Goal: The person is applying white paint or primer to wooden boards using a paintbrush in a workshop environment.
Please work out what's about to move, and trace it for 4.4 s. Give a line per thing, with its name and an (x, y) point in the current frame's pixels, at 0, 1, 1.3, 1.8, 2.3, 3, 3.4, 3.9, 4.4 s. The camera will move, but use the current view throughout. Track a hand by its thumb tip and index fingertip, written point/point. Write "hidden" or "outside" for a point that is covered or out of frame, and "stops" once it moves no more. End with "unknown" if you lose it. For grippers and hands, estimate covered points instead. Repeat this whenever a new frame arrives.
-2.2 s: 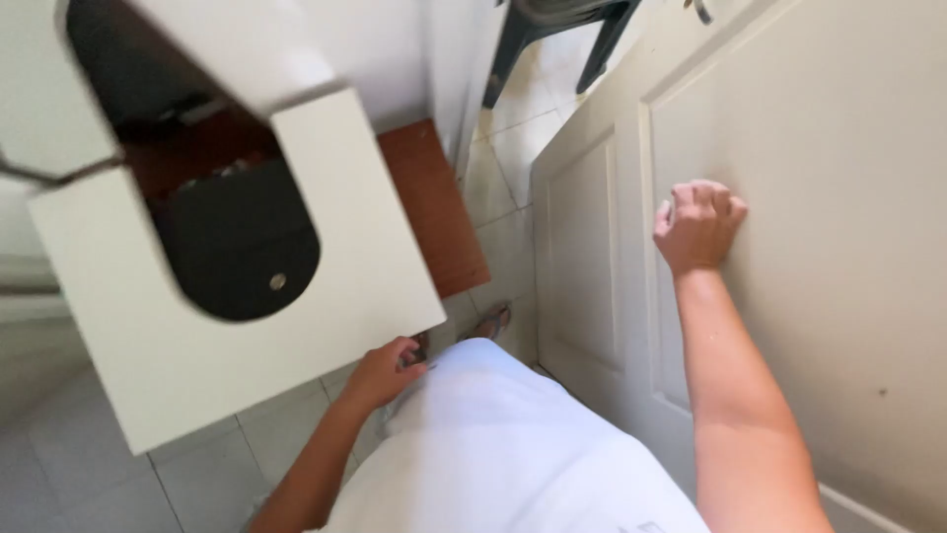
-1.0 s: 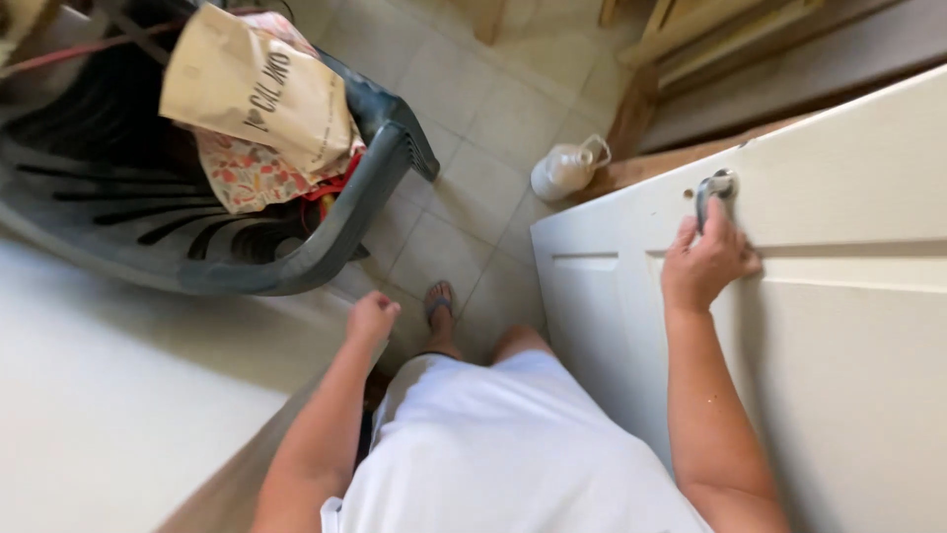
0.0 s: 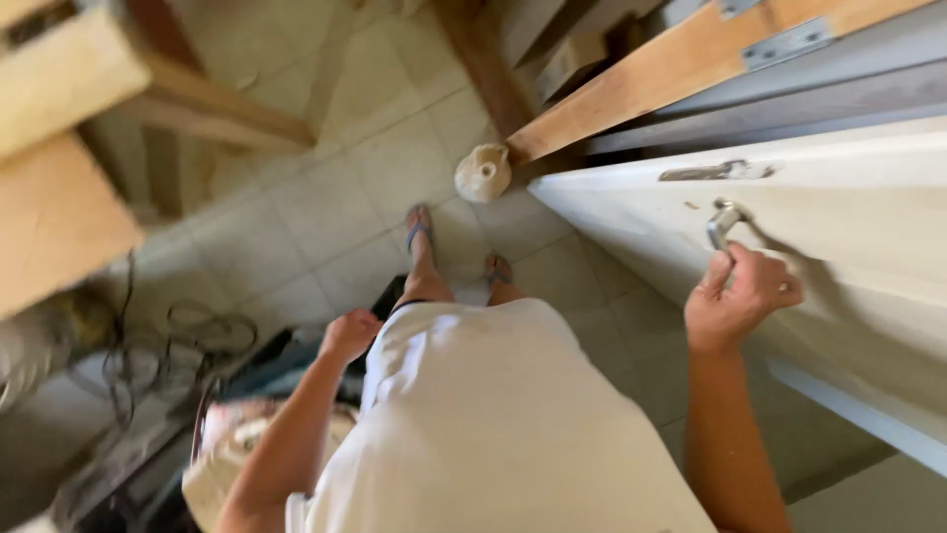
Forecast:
white panel door: (769, 252) (815, 292) (816, 297) (826, 306) (829, 293) (683, 223) hidden hidden hidden
left hand: (382, 322)/(375, 327) (350, 318)/(338, 313) (347, 332)/(333, 328) (353, 321)/(342, 323) (344, 334)/(332, 339) (326, 277)/(322, 278) (295, 159)/(294, 152) outside outside
right hand: (731, 253)/(726, 248) (728, 235)/(725, 233) (731, 232)/(728, 230) (746, 240)/(730, 238) (751, 239)/(736, 237) (594, 206)/(577, 197) (415, 13)/(404, 37) outside outside

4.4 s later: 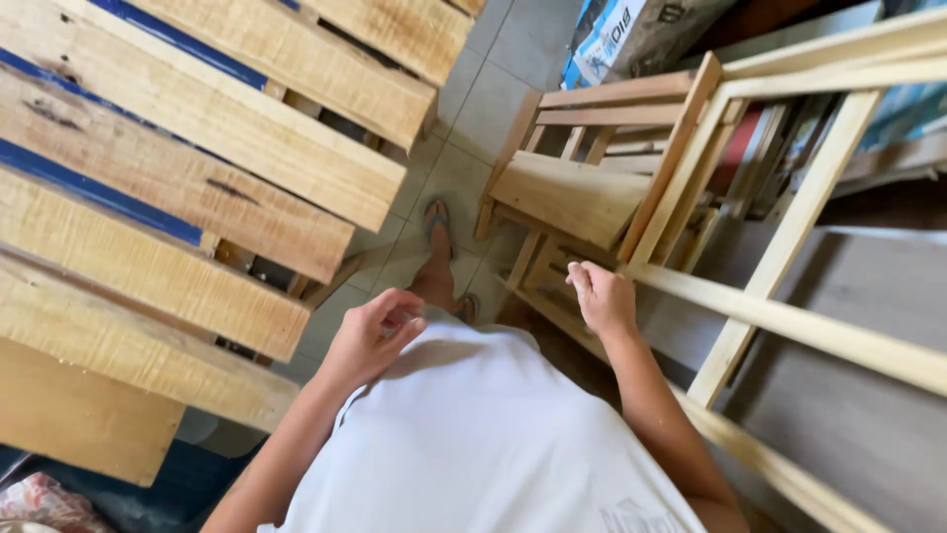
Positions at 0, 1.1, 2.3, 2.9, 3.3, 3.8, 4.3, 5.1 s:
left hand: (421, 327)/(420, 303) outside unknown
right hand: (572, 264)/(571, 285) outside outside outside outside outside outside outside

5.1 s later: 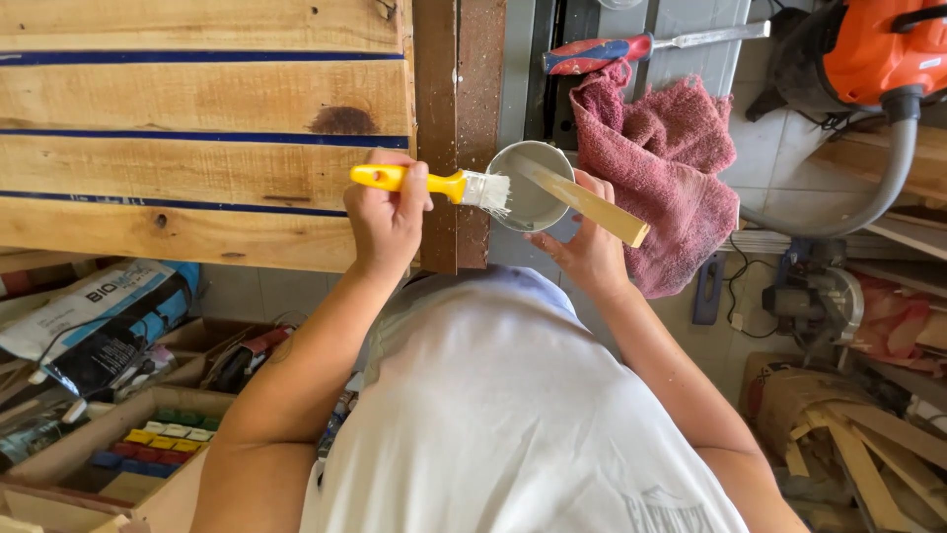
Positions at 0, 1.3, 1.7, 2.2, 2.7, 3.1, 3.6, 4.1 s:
yellow-handled paintbrush: (434, 184) (335, 289) (252, 261) (189, 297) (198, 305) (354, 282) (509, 215) (445, 183)
left hand: (418, 163)/(422, 171) (345, 298)/(343, 290) (269, 268)/(255, 273) (199, 303)/(198, 303) (196, 311)/(191, 311) (359, 312)/(360, 288) (520, 223)/(519, 213) (440, 163)/(441, 166)
right hand: (527, 233)/(576, 173) (444, 255)/(450, 240) (439, 254)/(449, 242) (435, 255)/(445, 245) (437, 255)/(445, 244) (437, 262)/(462, 251) (446, 251)/(465, 245) (439, 260)/(449, 235)

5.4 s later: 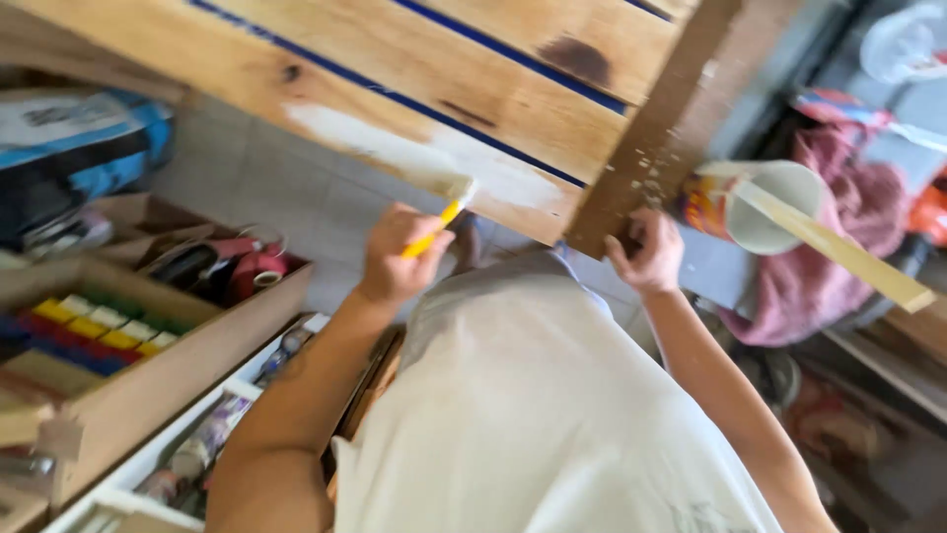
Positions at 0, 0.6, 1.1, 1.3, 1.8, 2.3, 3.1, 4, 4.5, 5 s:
yellow-handled paintbrush: (442, 219) (445, 192) (464, 196) (391, 152) (479, 228) (452, 232) (422, 160) (755, 230) (782, 199) (659, 152)
left hand: (449, 233)/(441, 229) (449, 200)/(443, 197) (476, 215)/(465, 211) (398, 157)/(391, 150) (477, 239)/(472, 233) (469, 254)/(458, 245) (413, 171)/(414, 167) (760, 236)/(768, 232) (795, 200)/(789, 196) (641, 116)/(633, 128)

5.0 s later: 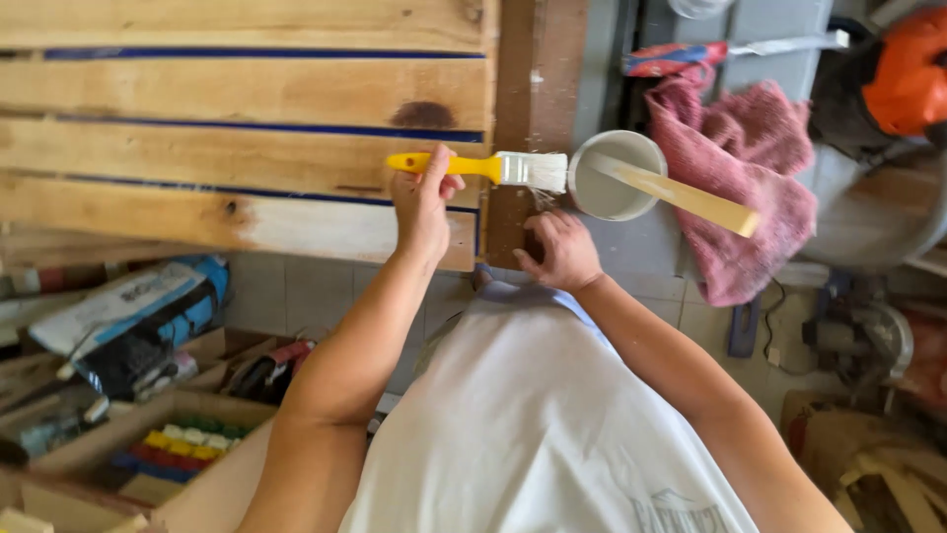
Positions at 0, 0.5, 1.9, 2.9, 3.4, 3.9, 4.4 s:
yellow-handled paintbrush: (478, 167) (280, 196) (376, 176) (274, 197) (529, 216) (609, 200) (539, 152)
left hand: (442, 147)/(449, 157) (260, 193)/(256, 196) (385, 178)/(383, 180) (278, 204)/(272, 199) (530, 238)/(534, 213) (626, 212)/(619, 202) (523, 126)/(522, 134)

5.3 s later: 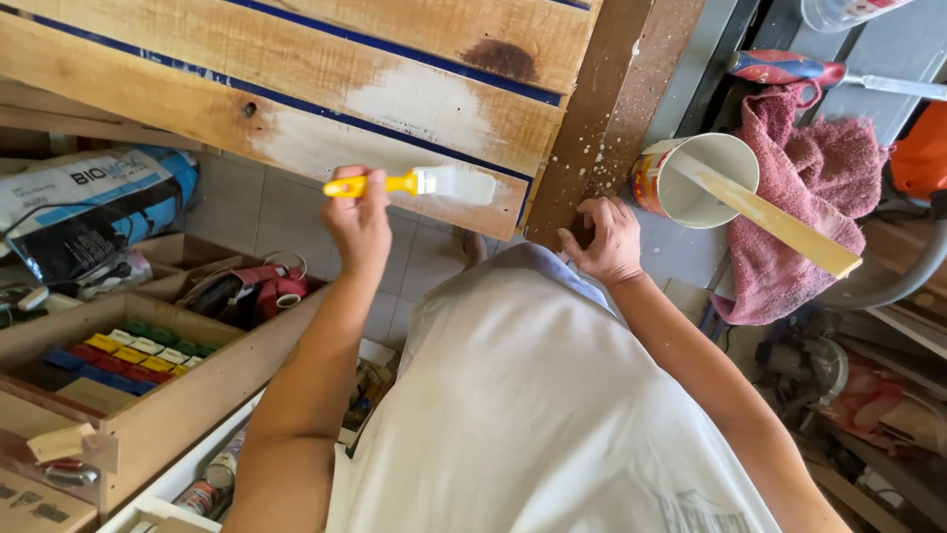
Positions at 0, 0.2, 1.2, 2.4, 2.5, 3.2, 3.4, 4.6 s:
yellow-handled paintbrush: (392, 184) (462, 188) (445, 207) (470, 261) (462, 256) (456, 260) (345, 226) (503, 221)
left hand: (376, 174)/(377, 176) (454, 180)/(450, 179) (439, 201)/(437, 200) (479, 276)/(474, 268) (458, 269)/(453, 261) (450, 274)/(445, 263) (347, 234)/(339, 231) (510, 254)/(512, 240)

